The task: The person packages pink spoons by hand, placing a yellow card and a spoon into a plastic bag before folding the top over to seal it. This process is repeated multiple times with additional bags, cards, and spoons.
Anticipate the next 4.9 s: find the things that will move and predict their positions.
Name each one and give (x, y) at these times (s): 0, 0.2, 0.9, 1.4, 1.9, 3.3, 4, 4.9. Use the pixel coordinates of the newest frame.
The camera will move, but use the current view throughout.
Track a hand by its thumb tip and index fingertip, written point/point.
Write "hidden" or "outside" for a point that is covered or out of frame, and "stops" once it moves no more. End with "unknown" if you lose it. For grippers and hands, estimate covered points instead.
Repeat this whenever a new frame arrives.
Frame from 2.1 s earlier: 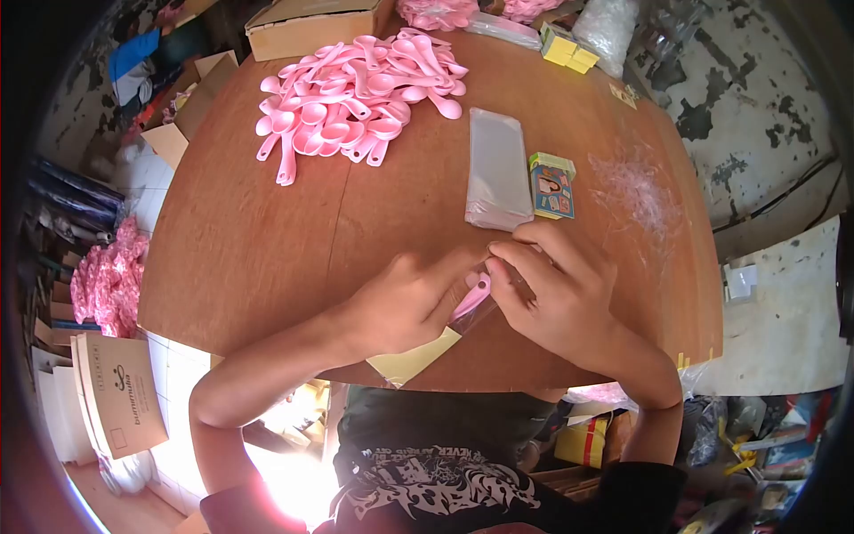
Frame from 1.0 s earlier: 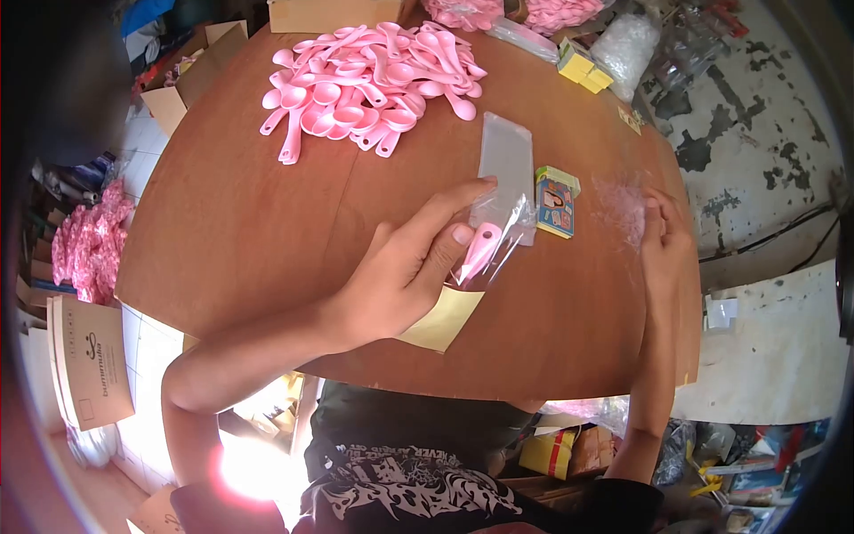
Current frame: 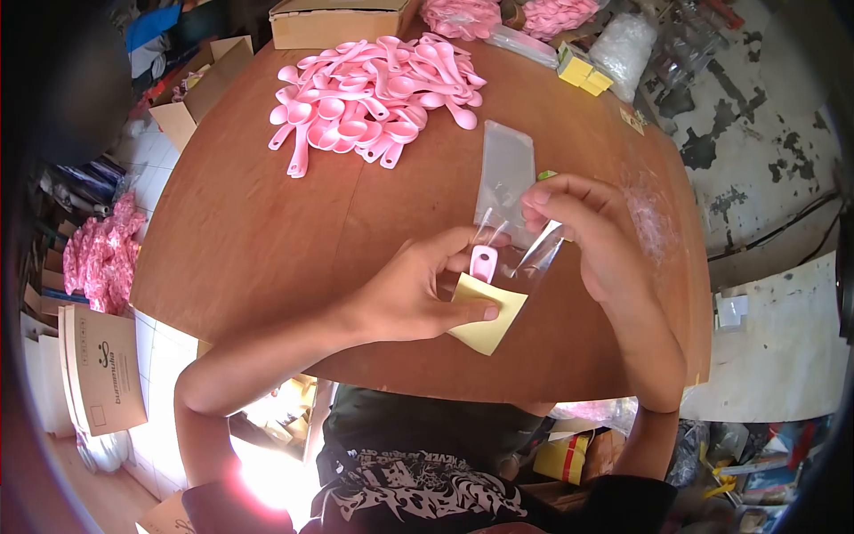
clear bag with pink spoon and yellow card: (496, 287) (487, 269) (486, 278) (484, 281) (482, 281) hidden hidden hidden
clear plastic bag: hidden hidden hidden hidden hidden (521, 195) (479, 221) (475, 290)
yellow card: hidden hidden hidden hidden hidden (575, 209) (563, 205) (537, 259)
left hand: (498, 315)/(506, 237) (488, 297)/(492, 242) (473, 230)/(485, 225) (457, 234)/(476, 233) (477, 263)/(480, 222) (482, 207)/(491, 194) (472, 214)/(475, 213) (486, 280)/(482, 281)
right hand: (543, 195)/(530, 193) (571, 207)/(535, 183) (527, 243)/(519, 230) (529, 253)/(517, 249) (520, 264)/(519, 251) (516, 278)/(517, 242) (568, 222)/(571, 215) (570, 239)/(560, 241)

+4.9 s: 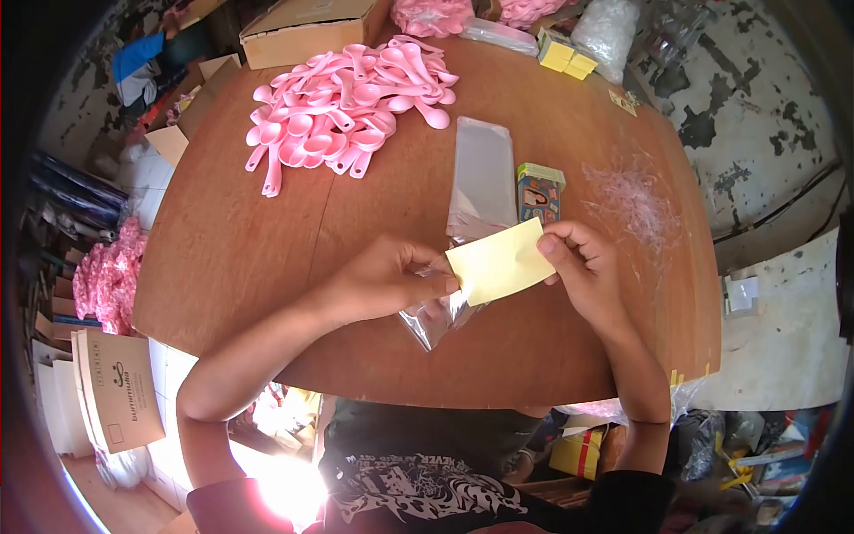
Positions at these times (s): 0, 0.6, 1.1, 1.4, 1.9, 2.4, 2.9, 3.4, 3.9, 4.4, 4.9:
clear plastic bag: (444, 296) (487, 300) (500, 296) (501, 289) (486, 299) (459, 300) (451, 298) (444, 275) (449, 283) (446, 284) (442, 273)
yellow card: (502, 262) (526, 266) (536, 270) (513, 275) (475, 310) (429, 324) (408, 319) (412, 298) (427, 308) (423, 306) (423, 296)
pink plastic spoon: hidden hidden hidden hidden hidden hidden hidden (555, 159) (516, 209) (526, 202) (514, 264)
left hand: (454, 286)/(454, 287) (506, 279)/(503, 272) (526, 263)/(521, 258) (532, 242)/(527, 235) (525, 261)/(523, 239) (453, 321)/(468, 292) (438, 322)/(452, 291) (439, 296)/(443, 268) (440, 304)/(452, 267) (445, 302)/(454, 269) (443, 285)/(449, 258)
right hand: (541, 236)/(533, 239) (555, 231)/(550, 229) (561, 229)/(559, 225) (547, 240)/(538, 230) (515, 290)/(498, 274) (464, 161)/(462, 142) (426, 93)/(414, 77) (605, 128)/(583, 123) (562, 159)/(542, 167) (566, 158)/(549, 167) (528, 201)/(511, 204)

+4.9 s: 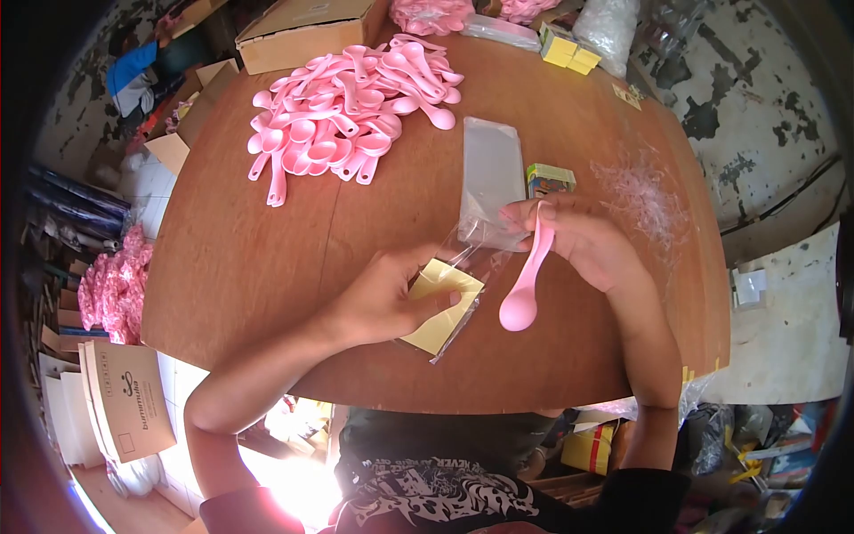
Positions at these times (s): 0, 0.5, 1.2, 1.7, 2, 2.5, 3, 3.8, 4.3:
clear plastic bag: (456, 282) (460, 280) (462, 286) (466, 282) (612, 151) (571, 231) (449, 332) (445, 345) (455, 291)
yellow card: (439, 307) (441, 304) (445, 310) (448, 308) (573, 159) (544, 273) (427, 370) (421, 377) (439, 336)
pink plastic spoon: (530, 271) (546, 190) (536, 220) (488, 253) (641, 149) (557, 221) (438, 323) (446, 331) (435, 288)
left hand: (458, 294)/(463, 266) (454, 295)/(462, 270) (457, 305)/(465, 275) (466, 305)/(467, 255) (459, 285)/(450, 208) (452, 269)/(450, 222) (459, 280)/(470, 256) (457, 302)/(482, 267) (439, 252)/(442, 210)
right hand: (543, 207)/(525, 210) (599, 162)/(572, 160) (579, 171)/(555, 177) (519, 203)/(505, 205) (707, 136)/(692, 122) (627, 185)/(619, 155) (488, 263)/(487, 250) (488, 270)/(497, 264) (650, 170)/(651, 166)

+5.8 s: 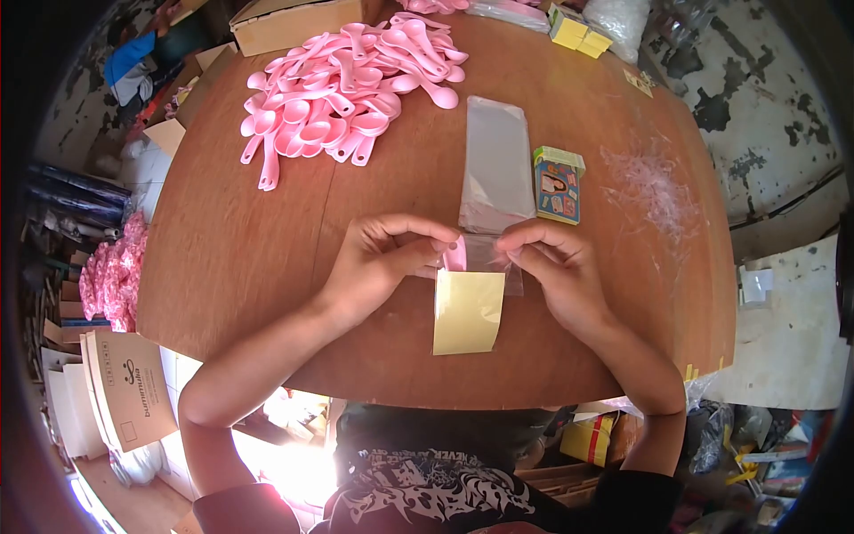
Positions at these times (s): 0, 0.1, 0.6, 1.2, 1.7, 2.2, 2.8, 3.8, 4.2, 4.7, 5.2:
clear plastic bag: hidden hidden hidden (503, 167) (503, 167) (503, 167) (505, 171) (445, 286) (442, 286) (442, 315) (483, 300)
yellow card: hidden hidden hidden (566, 189) (566, 189) (566, 189) (566, 189) (560, 193) (569, 186) (506, 266) (537, 252)
left hand: (439, 241)/(454, 235) (436, 241)/(452, 238) (452, 260)/(454, 246) (406, 465)/(430, 461) (390, 458)/(410, 428) outside (463, 271)/(476, 242) (450, 258)/(453, 256) (446, 252)/(445, 256) (468, 279)/(469, 270) (532, 256)/(525, 244)
right hand: (513, 245)/(499, 241) (514, 245)/(500, 241) (501, 265)/(497, 243) (531, 246)/(529, 208) (504, 255)/(514, 210) (518, 241)/(529, 196) (529, 241)/(526, 223) (575, 205)/(577, 200) (594, 202)/(596, 196) (545, 255)/(544, 245) (579, 233)/(583, 225)

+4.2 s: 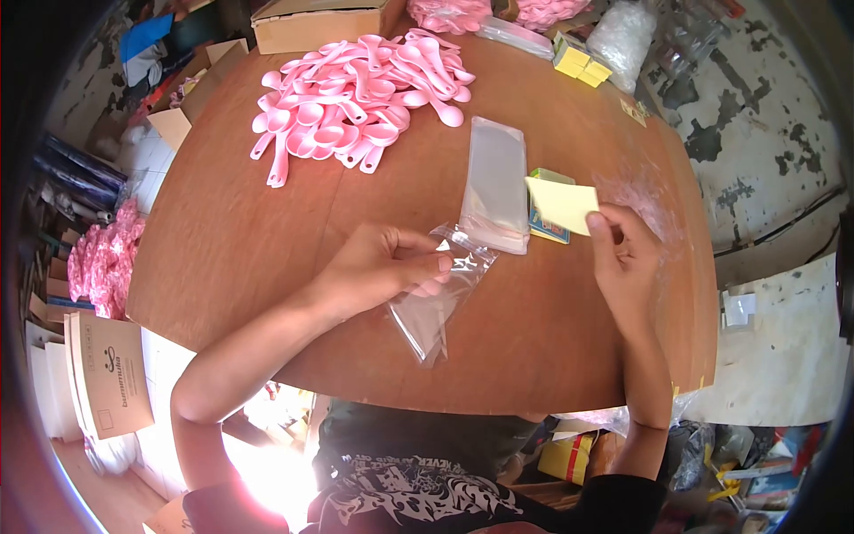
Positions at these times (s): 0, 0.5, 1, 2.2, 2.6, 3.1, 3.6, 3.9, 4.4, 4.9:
clear plastic bag: (439, 291) (438, 319) (478, 306) (457, 313) (440, 299) (440, 304) (439, 305) (442, 308) (429, 288) (441, 314)
yellow card: (563, 206) (501, 275) (531, 263) (429, 334) (405, 324) (406, 328) (407, 327) (406, 330) (405, 311) (413, 334)
pink plastic spoon: hidden hidden hidden hidden hidden hidden hidden hidden (519, 184) (558, 242)
left hand: (447, 258)/(444, 263) (466, 284)/(466, 277) (527, 265)/(520, 255) (478, 327)/(483, 293) (450, 314)/(474, 289) (448, 318)/(472, 293) (450, 320)/(472, 295) (452, 320)/(474, 295) (449, 297)/(465, 262) (453, 325)/(466, 297)
right hand: (585, 220)/(587, 216) (538, 267)/(537, 257) (570, 248)/(574, 240) (523, 291)/(508, 280) (464, 116)/(461, 112) (450, 83)/(447, 77) (435, 88)/(432, 75) (440, 95)/(442, 82) (549, 218)/(541, 192) (607, 217)/(594, 220)

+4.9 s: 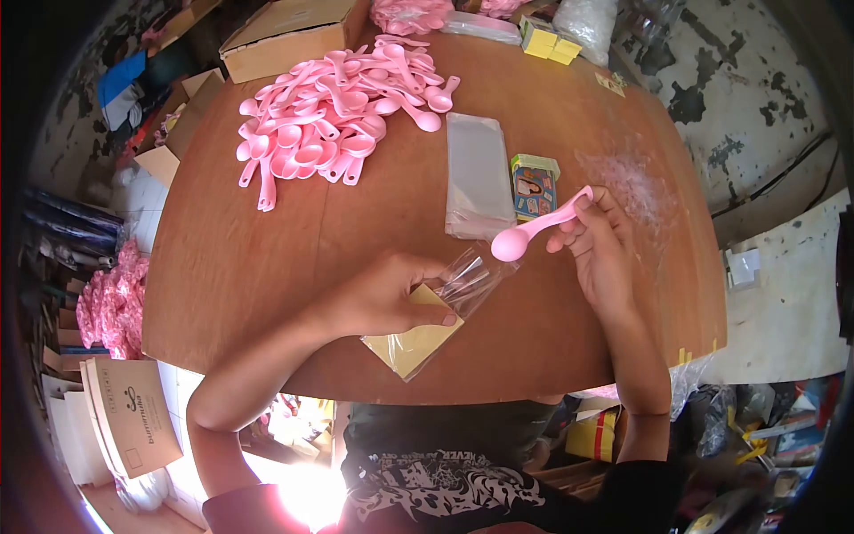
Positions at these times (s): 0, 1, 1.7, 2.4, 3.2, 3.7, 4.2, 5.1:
clear plastic bag: (438, 310) (564, 105) (439, 314) (443, 333) (442, 271) (440, 276) stops
yellow card: (412, 332) (526, 110) (420, 350) (422, 369) (437, 317) (436, 304) stops
pink plastic spoon: (540, 224) (578, 97) (450, 308) (456, 327) (454, 272) (452, 257) stops
left hand: (449, 319)/(459, 290) (451, 279)/(429, 196) (442, 254)/(454, 233) (443, 288)/(469, 257) (422, 236)/(431, 204) (424, 236)/(431, 221) (416, 236)/(428, 227) (427, 258)/(429, 231)
right hand: (585, 192)/(574, 197) (612, 95)/(609, 78) (467, 232)/(459, 219) (490, 249)/(487, 241) (493, 224)/(483, 213) (473, 236)/(466, 229) (481, 244)/(467, 241) (461, 266)/(463, 243)

